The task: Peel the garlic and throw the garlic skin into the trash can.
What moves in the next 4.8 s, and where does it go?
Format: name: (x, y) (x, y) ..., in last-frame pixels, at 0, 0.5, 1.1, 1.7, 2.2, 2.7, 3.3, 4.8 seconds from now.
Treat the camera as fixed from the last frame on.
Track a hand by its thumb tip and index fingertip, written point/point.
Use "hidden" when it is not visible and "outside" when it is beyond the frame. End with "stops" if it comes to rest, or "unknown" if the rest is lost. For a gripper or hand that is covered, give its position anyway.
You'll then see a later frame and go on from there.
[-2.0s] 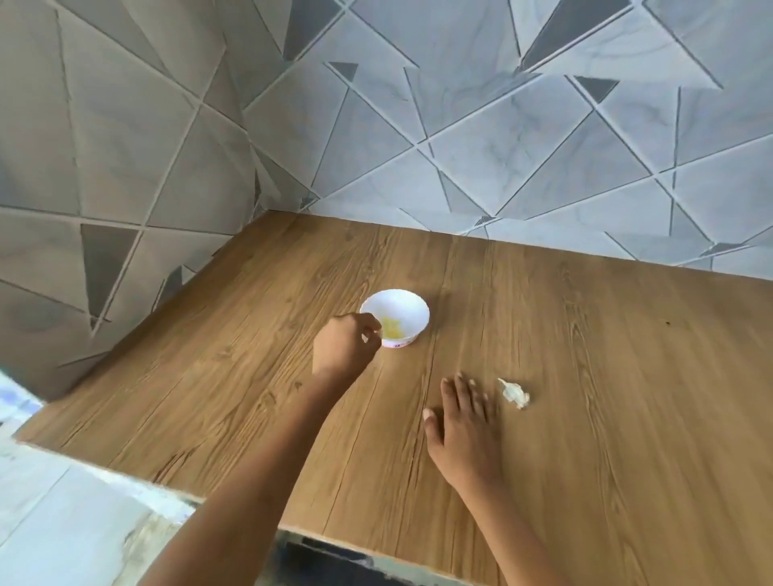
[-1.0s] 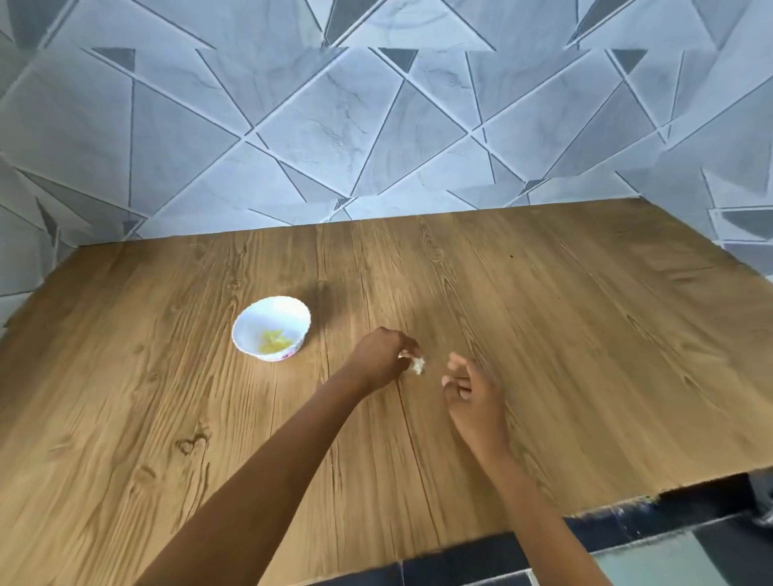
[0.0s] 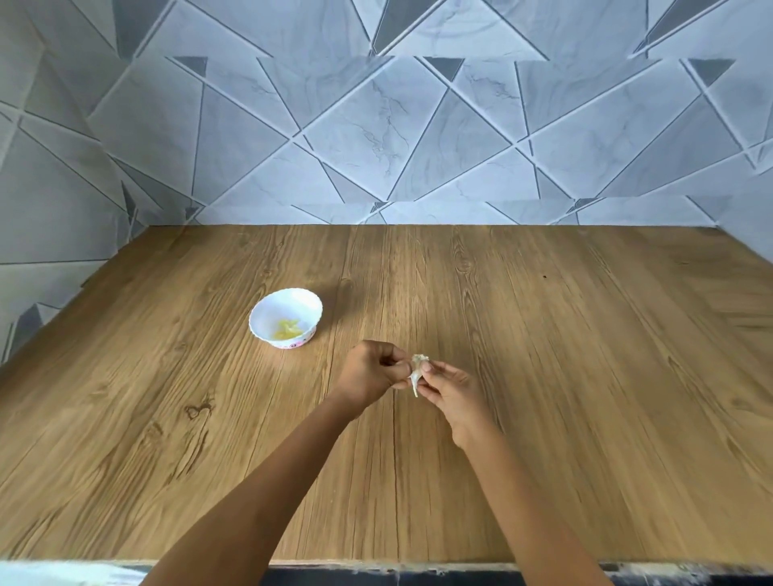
slender garlic clove: hidden (400, 349) (365, 387) (333, 439) (334, 441) (336, 434) stops
left hand: (410, 366)/(412, 371) (400, 346)/(399, 356) (358, 383)/(363, 387) (326, 438)/(328, 441) (322, 435)/(327, 442) (330, 430)/(333, 434) (337, 431)/(333, 444) (330, 441)/(330, 434)
right hand: (418, 365)/(413, 362) (425, 356)/(424, 361) (393, 395)/(389, 378) (357, 443)/(370, 413) (355, 441)/(368, 407) (339, 444)/(336, 438) (352, 433)/(355, 447) (350, 436)/(342, 447)

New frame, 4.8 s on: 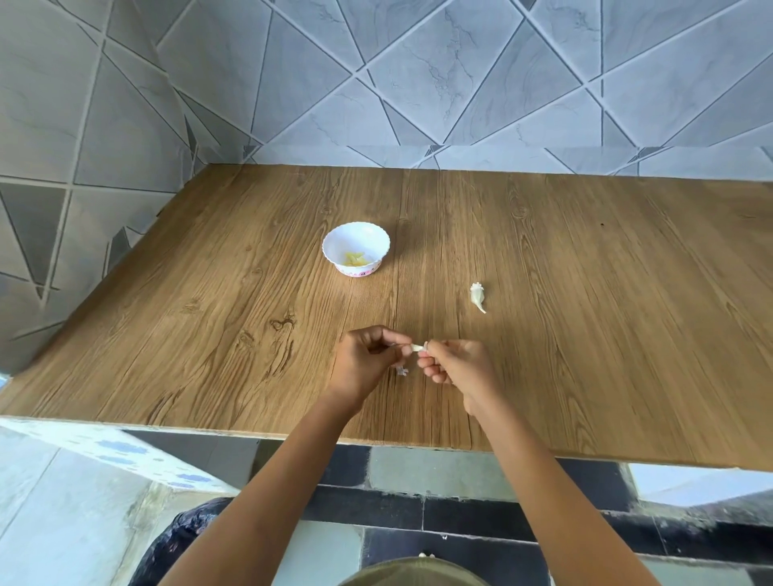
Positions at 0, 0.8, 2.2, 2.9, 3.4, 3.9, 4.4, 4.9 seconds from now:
left hand: (408, 351)/(409, 344) (400, 347)/(402, 343) (388, 339)/(398, 340) (404, 337)/(410, 342) (408, 340)/(408, 333) (407, 336)/(410, 340) (413, 347)/(414, 338) (406, 334)/(409, 341)
right hand: (426, 348)/(421, 355) (415, 348)/(412, 344) (423, 343)/(424, 336) (420, 341)/(418, 342) (415, 344)/(413, 334) (419, 348)/(411, 343) stops

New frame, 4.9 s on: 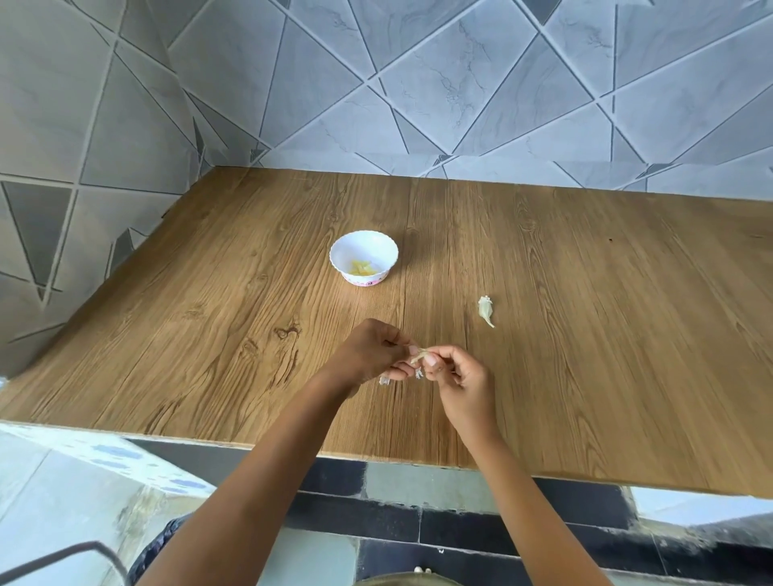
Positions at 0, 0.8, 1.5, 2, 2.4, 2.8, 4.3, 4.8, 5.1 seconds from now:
slender garlic clove: (420, 355) (423, 346) (421, 345) (417, 346) (408, 346) (344, 314) (343, 321) stops
papery garlic skin scraps: (405, 376) (405, 376) (405, 376) (405, 376) (405, 376) (405, 376) hidden (454, 380) (456, 379)
left hand: (414, 349)/(417, 355) (407, 352)/(419, 334) (411, 348)/(411, 337) (396, 355)/(406, 346) (402, 340)/(407, 338) (339, 313)/(342, 309) (393, 379)/(401, 380) (439, 354)/(453, 358) (440, 358)/(457, 365)
right hand: (427, 360)/(421, 357) (429, 346)/(429, 350) (429, 348)/(425, 354) (423, 350)/(417, 356) (415, 345)/(407, 351) (420, 365)/(437, 344) (472, 343)/(446, 335) (443, 349)/(449, 352) (445, 346)/(448, 348)

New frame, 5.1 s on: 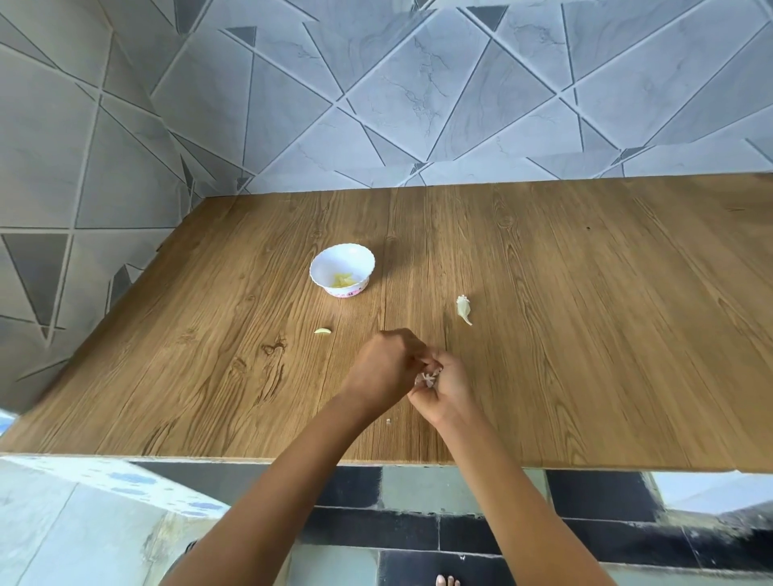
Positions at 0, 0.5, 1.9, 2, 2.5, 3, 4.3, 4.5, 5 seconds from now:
papery garlic skin scraps: (430, 378) (442, 381) (429, 390) (431, 388) (442, 387) (440, 385) (253, 429) (114, 519) outside
left hand: (412, 359)/(430, 364) (360, 392)/(378, 374) (424, 372)/(436, 371) (423, 371)/(439, 370) (387, 410)/(396, 406) (395, 355)/(412, 356) (160, 461)/(159, 443) outside/(13, 569) outside
right hand: (422, 347)/(420, 349) (439, 341)/(412, 336) (423, 356)/(420, 354) (425, 355)/(421, 356) (439, 347)/(414, 341) (440, 347)/(415, 341) (238, 395)/(201, 404) (59, 492)/(62, 501) outside

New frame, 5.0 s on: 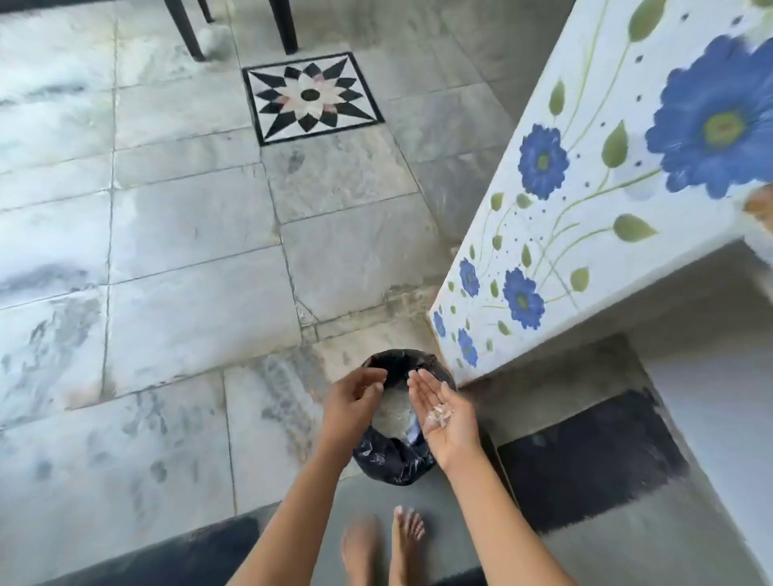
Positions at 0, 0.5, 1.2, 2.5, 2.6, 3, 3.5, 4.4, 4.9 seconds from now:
left hand: (376, 385)/(386, 375) (415, 407)/(422, 392) (399, 406)/(394, 397) unknown
right hand: (439, 388)/(415, 375) (427, 382)/(410, 390) (424, 376)/(411, 376) unknown

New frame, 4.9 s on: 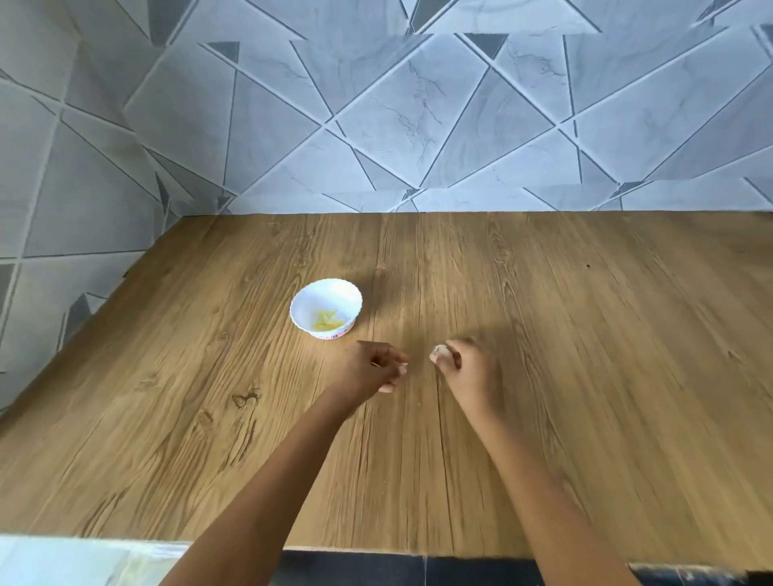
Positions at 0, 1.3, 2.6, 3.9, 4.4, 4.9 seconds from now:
small garlic clove: (403, 366) (367, 433) (372, 427) (376, 421) (380, 429) (372, 423)
left hand: (401, 368)/(403, 365) (367, 430)/(365, 432) (366, 424)/(369, 430) (374, 418)/(375, 417) (372, 430)/(377, 433) (361, 426)/(365, 423)
right hand: (433, 351)/(445, 342) (373, 433)/(371, 439) (373, 432)/(365, 435) (383, 426)/(381, 418) (386, 439)/(379, 434) (378, 433)/(379, 439)

